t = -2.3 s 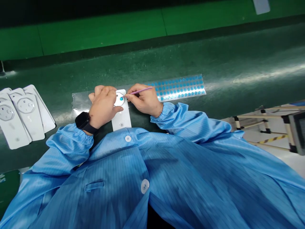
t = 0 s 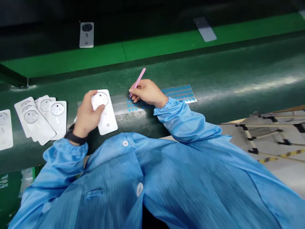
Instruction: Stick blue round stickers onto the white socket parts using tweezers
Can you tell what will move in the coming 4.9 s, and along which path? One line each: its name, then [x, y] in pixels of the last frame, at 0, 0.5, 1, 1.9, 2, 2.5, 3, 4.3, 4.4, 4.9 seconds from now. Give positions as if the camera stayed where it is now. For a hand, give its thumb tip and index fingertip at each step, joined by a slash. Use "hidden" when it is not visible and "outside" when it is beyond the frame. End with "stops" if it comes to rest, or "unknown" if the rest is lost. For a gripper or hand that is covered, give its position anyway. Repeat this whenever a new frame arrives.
pink tweezers: [138, 82] [137, 83] [137, 81] [131, 89] [131, 89] [131, 88] [131, 89] [136, 106] stops
white panel with round socket: [94, 119] [115, 117] [118, 118] stops
blue round sticker: hidden [129, 101] [126, 103] [122, 108] stops
right hand: [126, 93]/[130, 93] [126, 94]/[129, 95] [121, 91]/[127, 94] [118, 98]/[122, 103] [118, 98]/[122, 103] [119, 98]/[122, 102] [118, 97]/[122, 103] [123, 108]/[127, 109] stops

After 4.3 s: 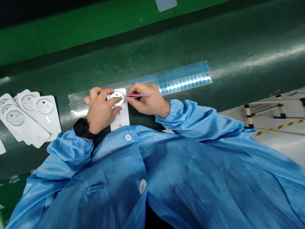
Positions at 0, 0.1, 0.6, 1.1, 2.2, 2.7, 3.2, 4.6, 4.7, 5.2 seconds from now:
pink tweezers: [138, 95] [138, 96] [139, 96] [136, 97] [166, 61] outside hidden [138, 73] [138, 72] [126, 73]
white panel with round socket: [120, 110] [120, 110] [119, 110] [119, 110] [121, 112] [17, 0] outside stops
white panel with round socket: [166, 4] [166, 4] [166, 4] [166, 4] [166, 4] [107, 3] hidden [108, 118] [106, 116] [112, 114]
blue round sticker: [122, 99] [122, 98] [122, 98] [122, 98] [116, 97] outside hidden hidden hidden hidden
blue round sticker: hidden hidden hidden hidden hidden hidden hidden hidden [129, 94] [117, 100]
left hand: [118, 106]/[122, 101] [118, 106]/[121, 102] [119, 106]/[120, 103] [118, 106]/[120, 102] [110, 102]/[108, 83] outside [68, 50]/[52, 44] [115, 103]/[114, 84] [114, 107]/[113, 88] [119, 109]/[110, 96]
right hand: [122, 100]/[128, 100] [121, 100]/[128, 101] [121, 100]/[128, 101] [122, 99]/[128, 101] [153, 49]/[150, 62] [116, 9]/[121, 14] unknown

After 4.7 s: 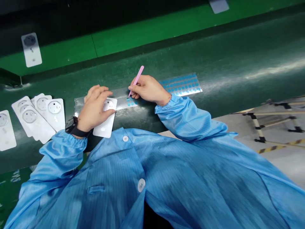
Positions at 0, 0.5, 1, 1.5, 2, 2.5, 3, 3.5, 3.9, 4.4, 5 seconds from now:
pink tweezers: [136, 81] [125, 81] [125, 85] [125, 85] [125, 85] [124, 85] [124, 86] [124, 86] [127, 88] [127, 101] [128, 102]
white panel with round socket: [106, 118] [112, 116] [115, 118] stops
blue round sticker: [128, 99] [117, 104] [116, 105] stops
left hand: [114, 110]/[115, 94] [119, 113]/[111, 101] [120, 114]/[112, 103] [120, 113]/[112, 103] [121, 113]/[112, 103] [120, 113]/[112, 103] [120, 114]/[112, 103] [117, 114]/[116, 110] stops
right hand: [126, 88]/[129, 90] [115, 89]/[119, 91] [115, 93]/[118, 95] [113, 93]/[117, 96] [113, 92]/[117, 96] [112, 93]/[117, 95] [113, 94]/[117, 96] [113, 94]/[116, 96] [115, 94]/[118, 98] [114, 104]/[119, 106] [114, 106]/[118, 107]

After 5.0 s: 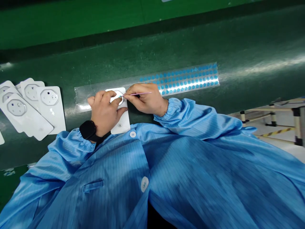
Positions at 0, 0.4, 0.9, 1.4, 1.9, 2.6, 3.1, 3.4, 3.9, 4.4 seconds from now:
pink tweezers: [137, 94] [139, 89] [138, 88] [143, 84] [176, 46] [194, 32] [199, 21] [176, 40] [193, 37] [155, 74]
white panel with round socket: [120, 111] [120, 111] [119, 111] [119, 110] [114, 110] [21, 1] stops
white panel with round socket: hidden outside outside outside outside outside outside outside [121, 105] [120, 105]
left hand: [122, 106]/[121, 101] [122, 106]/[121, 102] [121, 108]/[114, 99] [121, 108]/[114, 96] [111, 101]/[104, 86] outside outside [48, 29]/outside [112, 110]/[111, 105] [120, 105]/[118, 90]
right hand: [121, 98]/[124, 99] [121, 95]/[126, 95] [120, 93]/[125, 95] [126, 92]/[128, 93] [161, 46]/[153, 55] [183, 19]/[170, 41] [186, 1]/[183, 20] [156, 33]/[164, 44] [161, 50]/[168, 49] [139, 85]/[145, 83]

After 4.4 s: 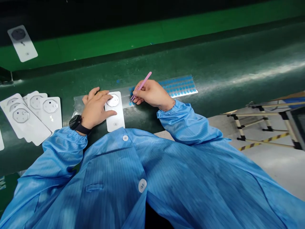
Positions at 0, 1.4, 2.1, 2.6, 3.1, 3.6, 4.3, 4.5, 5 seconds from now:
pink tweezers: [142, 86] [130, 84] [131, 85] [131, 85] [130, 85] [133, 85] [133, 99] [131, 101] [132, 102]
blue round sticker: [131, 102] [120, 103] [120, 103] [120, 103] [119, 103] [120, 103] hidden hidden hidden
left hand: [114, 113]/[113, 99] [117, 116]/[117, 104] [117, 116]/[117, 104] [117, 115]/[117, 107] [115, 115]/[118, 107] [115, 115]/[118, 106] stops
right hand: [130, 95]/[134, 93] [116, 93]/[122, 92] [116, 93]/[122, 92] [116, 93]/[122, 94] [116, 93]/[121, 94] [119, 93]/[122, 94] [120, 102]/[123, 104] stops

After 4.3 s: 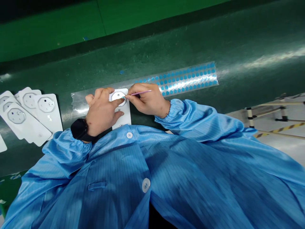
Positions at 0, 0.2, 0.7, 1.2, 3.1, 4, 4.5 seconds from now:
pink tweezers: [138, 94] [136, 96] [137, 96] [137, 94] hidden [152, 59] [150, 59]
white panel with round socket: [121, 109] [121, 109] [121, 109] [121, 110] [50, 4] stops
white panel with round socket: [50, 114] [50, 114] [50, 114] [50, 114] [49, 123] [49, 98] [117, 110]
left hand: [120, 111]/[123, 101] [119, 110]/[124, 101] [120, 111]/[123, 101] [120, 111]/[123, 101] [40, 111]/[13, 108] [36, 83]/[21, 56] [113, 98]/[112, 87]

